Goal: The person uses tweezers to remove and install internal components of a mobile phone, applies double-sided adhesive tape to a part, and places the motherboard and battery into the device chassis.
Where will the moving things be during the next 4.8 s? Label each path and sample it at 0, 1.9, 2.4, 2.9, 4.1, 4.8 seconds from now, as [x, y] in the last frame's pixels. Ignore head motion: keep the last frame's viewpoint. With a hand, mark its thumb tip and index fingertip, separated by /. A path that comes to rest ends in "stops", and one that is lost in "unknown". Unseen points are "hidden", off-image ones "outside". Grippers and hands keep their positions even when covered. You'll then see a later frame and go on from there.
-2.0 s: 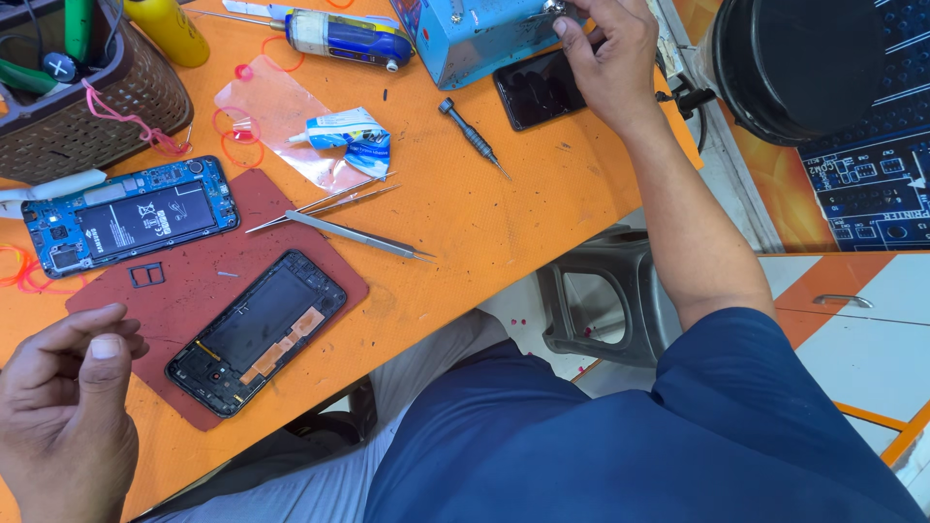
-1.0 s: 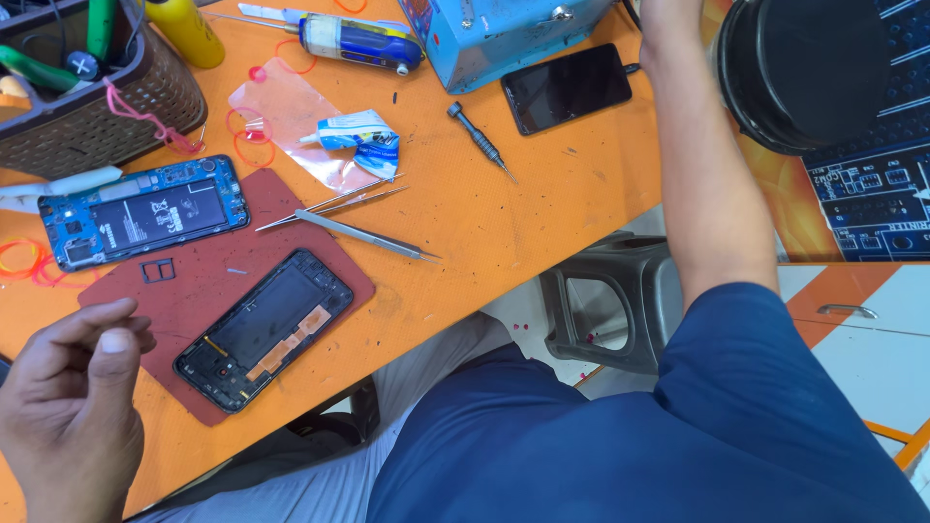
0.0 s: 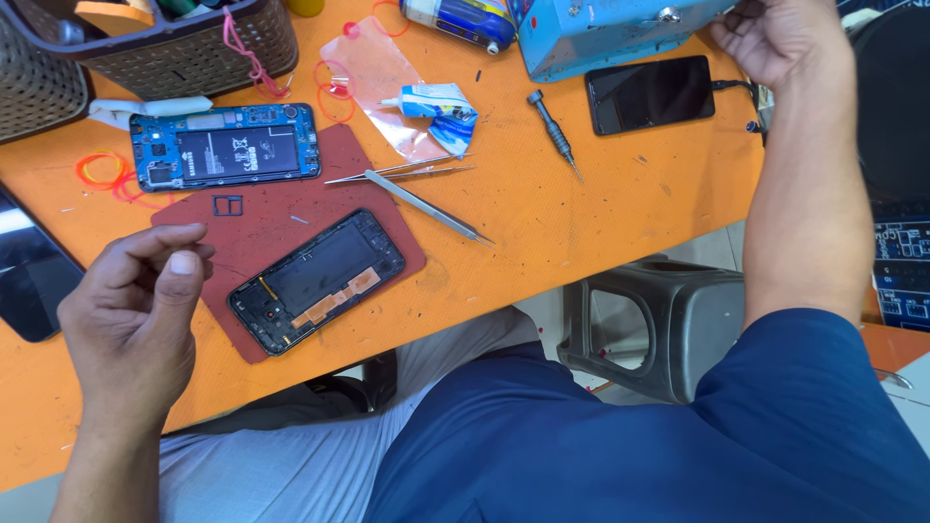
phone chassis with blue motherboard and battery: [225, 147] [225, 147] [225, 147] [225, 147] [225, 147] [239, 169]
metal tweezers: [426, 206] [426, 206] [426, 206] hidden [431, 178] [427, 186]
light blue utility knife: hidden hidden [388, 156] [341, 251] [481, 119] [481, 119]
left hand: [191, 254]/[195, 235] [176, 250]/[175, 232] [211, 266]/[208, 241] [224, 276]/[236, 265] [85, 236]/[101, 260] [102, 231]/[111, 229]

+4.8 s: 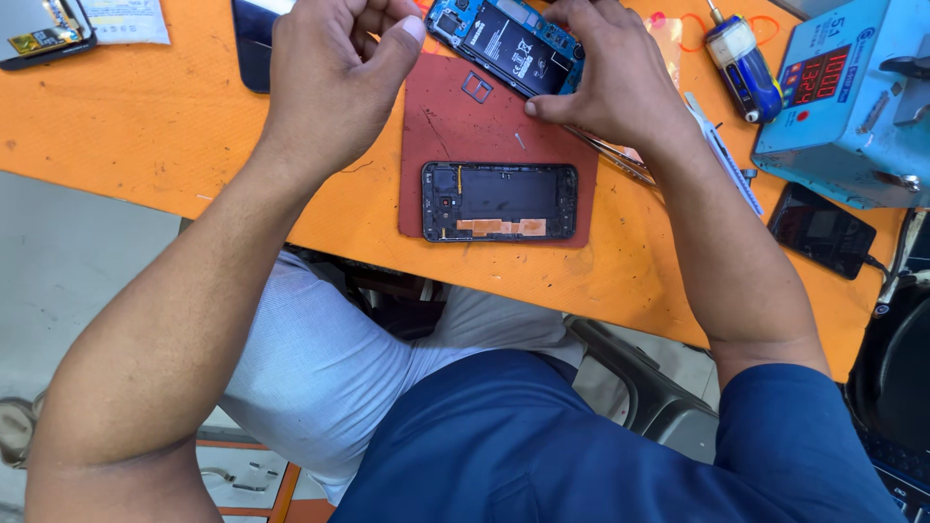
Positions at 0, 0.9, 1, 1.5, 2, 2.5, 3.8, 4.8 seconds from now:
phone chassis with blue motherboard and battery: [506, 46] [529, 258] [546, 262] [526, 213] [507, 159] [495, 145] [506, 130] [473, 120]
metal tweezers: [628, 163] [628, 163] [628, 163] [663, 166] [665, 100] [667, 77] [702, 159] [702, 159]
metal tweezers: [599, 145] [599, 145] [599, 145] [599, 145] [665, 92] hidden [670, 102] [670, 102]
blue and white glue tube: [692, 113] [692, 113] [692, 113] [692, 113] [694, 98] [717, 86] [695, 87] [695, 87]
left hand: [405, 23]/[409, 27] [501, 195]/[490, 135] [515, 299]/[540, 200] [468, 265]/[503, 158] [462, 216]/[477, 100] [454, 206]/[465, 93] [462, 192]/[471, 79] [442, 188]/[430, 68]
right hand: [535, 108]/[550, 15] [559, 307]/[577, 238] [550, 314]/[570, 244] [650, 171]/[669, 147] [685, 137]/[697, 125] [639, 120]/[646, 121] [629, 214]/[629, 209] [562, 187]/[566, 178]

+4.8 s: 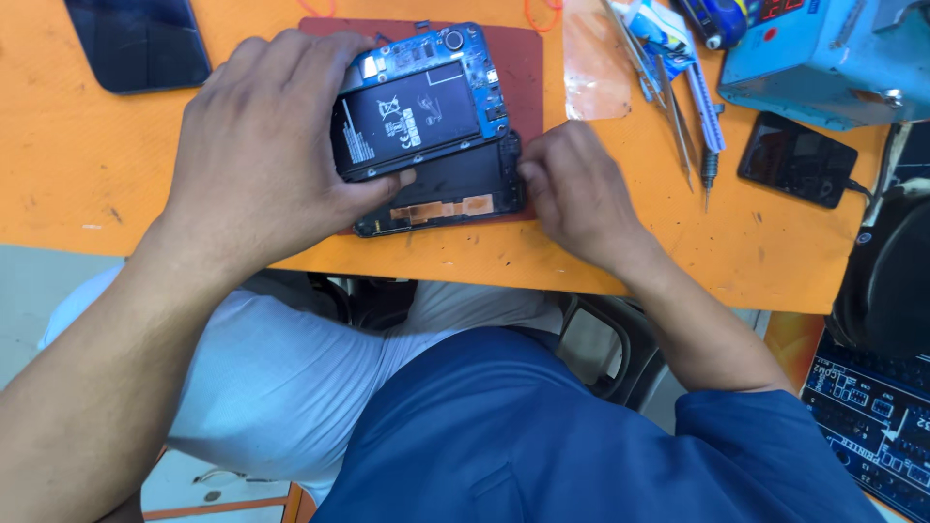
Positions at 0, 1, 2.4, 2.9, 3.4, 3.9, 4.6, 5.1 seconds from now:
phone chassis with blue motherboard and battery: [404, 105] [325, 18] [346, 41] [357, 65] [454, 187] [419, 196] [438, 196] [453, 191]
larger black SIM tray: hidden [401, 79] [440, 194] [440, 194] hidden hidden hidden hidden
left hand: [388, 180]/[354, 46] [343, 96]/outside [352, 112]/[288, 21] [360, 137]/[305, 39] [442, 240]/[426, 117] [350, 106]/outside outside outside
right hand: [528, 168]/[531, 158] [410, 80]/[414, 48] [483, 125]/[488, 115] [525, 148]/[520, 135] [487, 229]/[455, 123] [469, 247]/[447, 148] [483, 241]/[475, 152] [516, 250]/[520, 192]

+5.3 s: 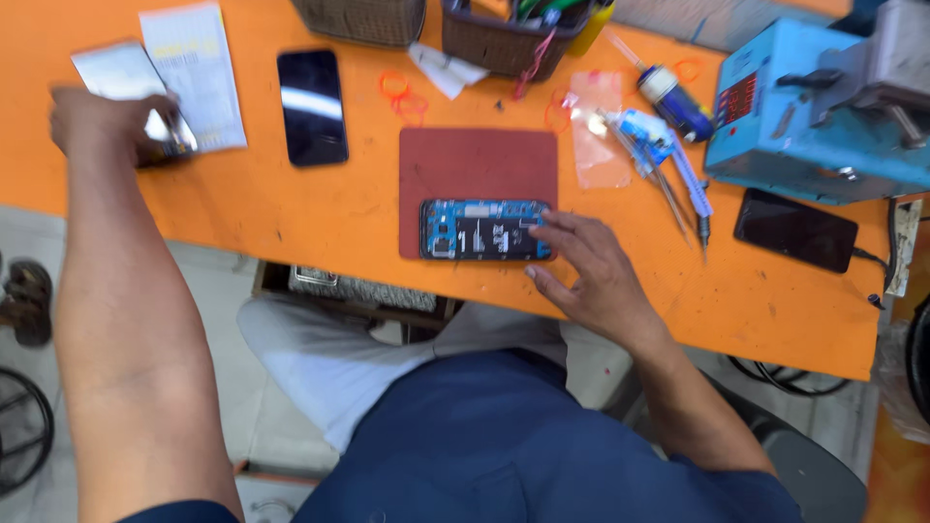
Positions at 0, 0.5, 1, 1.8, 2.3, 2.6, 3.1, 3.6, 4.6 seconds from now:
phone chassis with blue motherboard and battery: [487, 230] [506, 239] [506, 239] [447, 224] [438, 213] [442, 220] [432, 246] [443, 233] [463, 208]
silver-backed LCD panel: [134, 96] [302, 119] [475, 214] [494, 227] [480, 220] [477, 225] [473, 256] [473, 256] [497, 226]
pink rubber band: hidden hidden hidden hidden [416, 98] [416, 91] [469, 166] [461, 189] [443, 235]
left hand: [170, 108]/[111, 107] [270, 127]/[264, 119] [483, 251]/[479, 236] [353, 344]/[316, 320] [356, 278]/[355, 266] [410, 112]/[425, 102] [462, 176]/[460, 167] [429, 219]/[450, 226] [473, 286]/[434, 188]
right hand: [533, 275]/[537, 230] [499, 265]/[527, 195] [517, 265]/[516, 188] [524, 270]/[511, 188] [515, 265]/[505, 176] [514, 268]/[500, 185] [482, 204]/[492, 144] [480, 207]/[477, 201] [522, 271]/[522, 191]

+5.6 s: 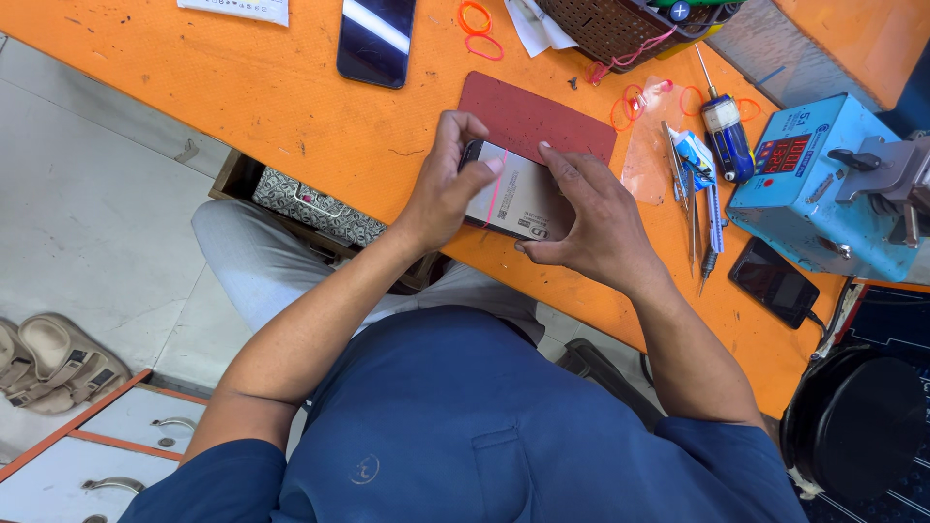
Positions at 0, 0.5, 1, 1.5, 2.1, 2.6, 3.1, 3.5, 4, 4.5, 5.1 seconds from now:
silver-backed LCD panel: [523, 196] [511, 197] [512, 210] [366, 52] outside outside outside outside outside outside outside
left hand: [497, 175]/[485, 137] [485, 236]/[494, 139] [484, 241]/[503, 158] [360, 133]/[313, 48] outside outside outside outside outside outside outside
right hand: [526, 250]/[543, 143] [520, 245]/[533, 132] [508, 245]/[511, 134] [523, 181]/[556, 122] [490, 188]/[508, 151] [494, 179]/[511, 144] stops

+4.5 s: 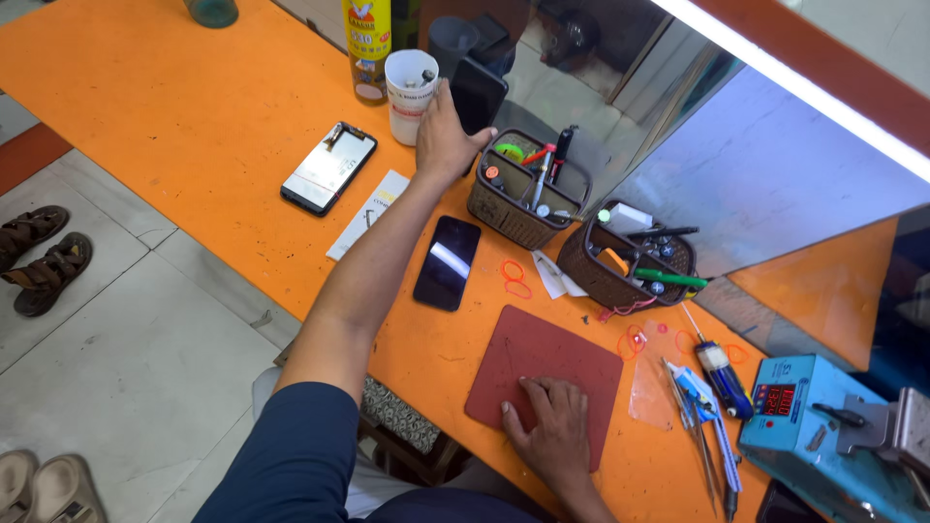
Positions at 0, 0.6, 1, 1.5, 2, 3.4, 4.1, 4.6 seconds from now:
black smartphone in rugged case: [474, 105] [418, 154] [513, 341] [522, 356] [522, 343] stops
left hand: [493, 132]/[438, 77] [451, 185]/[412, 138] [529, 366]/[521, 323] [512, 392]/[524, 371] [504, 409]/[515, 354] stops
right hand: [508, 408]/[524, 383] [511, 404]/[527, 379] [536, 406]/[538, 354] [556, 405]/[535, 367] [519, 428]/[531, 356] [535, 429]/[539, 350] stops

